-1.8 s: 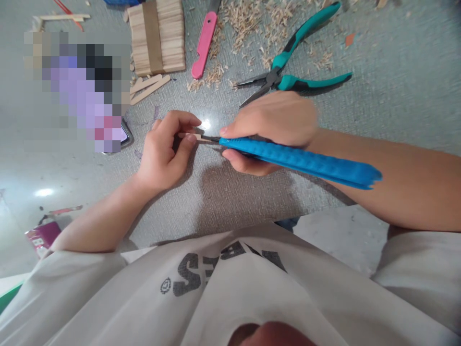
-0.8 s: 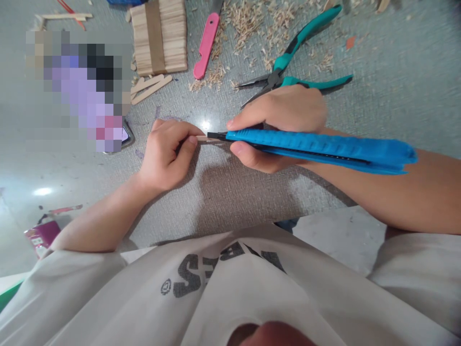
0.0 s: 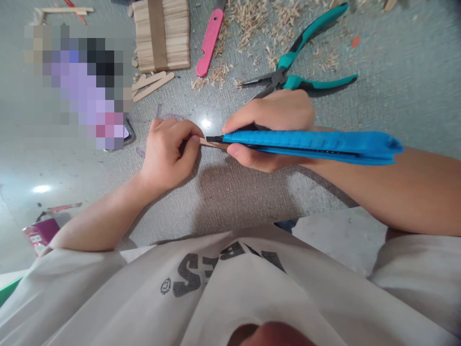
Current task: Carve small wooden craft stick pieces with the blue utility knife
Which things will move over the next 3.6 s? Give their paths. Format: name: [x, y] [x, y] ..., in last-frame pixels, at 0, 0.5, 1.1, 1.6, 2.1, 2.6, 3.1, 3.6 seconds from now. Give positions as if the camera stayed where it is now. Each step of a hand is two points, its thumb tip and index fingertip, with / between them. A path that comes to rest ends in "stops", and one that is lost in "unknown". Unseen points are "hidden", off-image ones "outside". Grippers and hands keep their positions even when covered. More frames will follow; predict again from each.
blue utility knife: [305, 144] [296, 154] [296, 153] [295, 147] [290, 154] [288, 154] [276, 165] [295, 157]
left hand: [194, 139]/[199, 142] [195, 139]/[199, 144] [195, 139]/[201, 142] [195, 136]/[202, 140] [193, 123]/[194, 125] [191, 124]/[191, 124] [196, 130]/[201, 130] [197, 135]/[203, 139]
right hand: [227, 145]/[215, 139] [219, 157]/[210, 142] [221, 153]/[207, 143] [222, 147]/[207, 141] [223, 150]/[205, 138] [224, 149]/[217, 139] [221, 159]/[217, 142] [228, 159]/[222, 144]

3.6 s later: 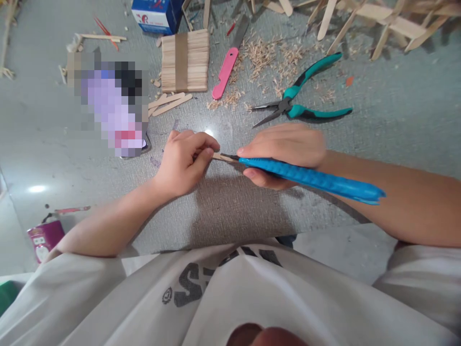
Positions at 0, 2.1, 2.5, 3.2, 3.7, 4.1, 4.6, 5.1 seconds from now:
blue utility knife: [304, 177] [307, 171] [309, 169] [310, 175] [311, 177] [308, 179] [302, 184] [311, 180]
left hand: [210, 149]/[214, 152] [208, 149]/[212, 154] [207, 135]/[217, 143] [165, 139]/[211, 149] [211, 143]/[212, 150] [210, 145]/[213, 150] stops

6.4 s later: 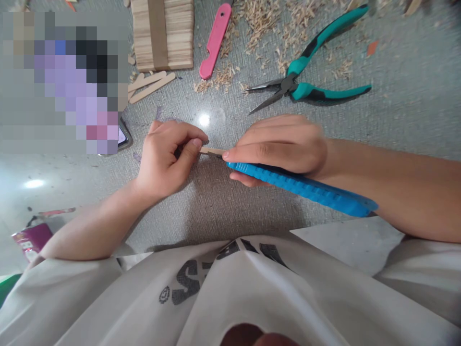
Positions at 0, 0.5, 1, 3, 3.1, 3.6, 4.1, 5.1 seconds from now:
blue utility knife: [297, 185] [296, 183] [299, 184] [321, 173] [318, 171] [313, 168] [329, 168] [320, 163]
small wooden craft stick: [210, 150] [211, 150] [211, 151] [208, 147] [208, 147] [208, 152] [216, 157] [216, 158]
left hand: [200, 139]/[205, 144] [198, 139]/[204, 144] [199, 142]/[202, 144] [194, 139]/[195, 136] [194, 139]/[196, 135] [208, 164]/[208, 142] [214, 162]/[208, 137] [215, 166]/[222, 136]
right hand: [224, 177]/[223, 161] [225, 175]/[222, 160] [229, 171]/[222, 160] [238, 164]/[227, 150] [235, 164]/[226, 148] [236, 165]/[223, 147] [239, 165]/[231, 154] [236, 167]/[226, 154]

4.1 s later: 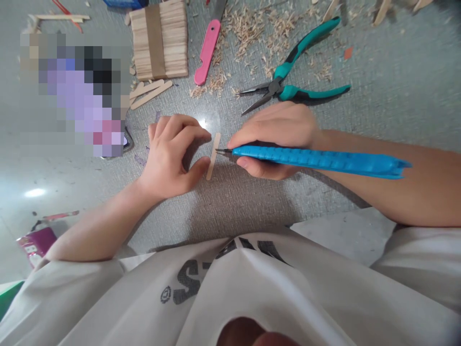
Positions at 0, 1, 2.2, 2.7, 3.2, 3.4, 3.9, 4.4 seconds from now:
blue utility knife: [313, 160] [306, 156] [314, 159] [315, 159] [306, 172] [304, 172] [302, 175] [298, 183]
left hand: [211, 161]/[205, 139] [213, 166]/[218, 137] [216, 169]/[219, 136] [217, 169]/[218, 134] [221, 171]/[218, 135] [221, 172]/[218, 135] [221, 172]/[216, 136] [219, 176]/[215, 137]
right hand: [234, 162]/[226, 152] [231, 164]/[221, 152] [234, 159]/[226, 155] [233, 162]/[225, 152] [232, 170]/[225, 162] [231, 171]/[225, 163] [231, 171]/[226, 165] [231, 171]/[233, 169]

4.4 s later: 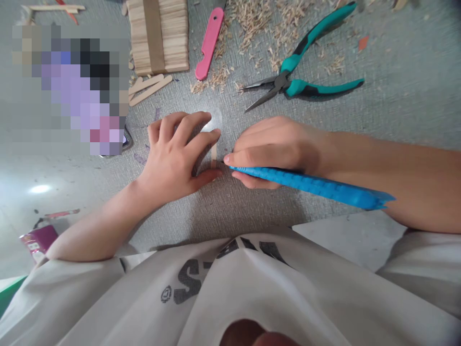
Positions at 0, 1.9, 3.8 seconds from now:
blue utility knife: [304, 184] [318, 113] [295, 112]
right hand: [234, 171]/[235, 169] [261, 127]/[231, 120] [239, 133]/[229, 107]

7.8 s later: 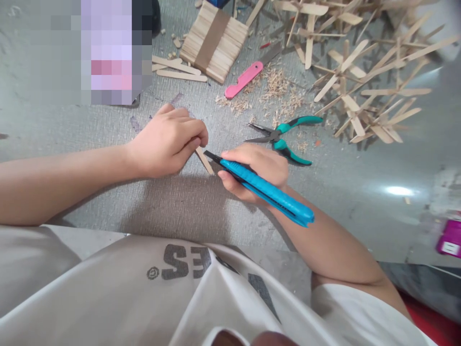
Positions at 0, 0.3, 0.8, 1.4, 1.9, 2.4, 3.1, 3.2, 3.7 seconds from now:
blue utility knife: [261, 187] [258, 186] [256, 186] [254, 186] [254, 185] [254, 184] [246, 198] [249, 195] [250, 198]
right hand: [216, 175]/[217, 161] [215, 175]/[216, 159] [213, 174]/[214, 158] [213, 174]/[213, 158] [213, 176]/[213, 159] [212, 175]/[212, 158] [210, 176]/[206, 165] [212, 175]/[206, 163] [212, 175]/[208, 168]

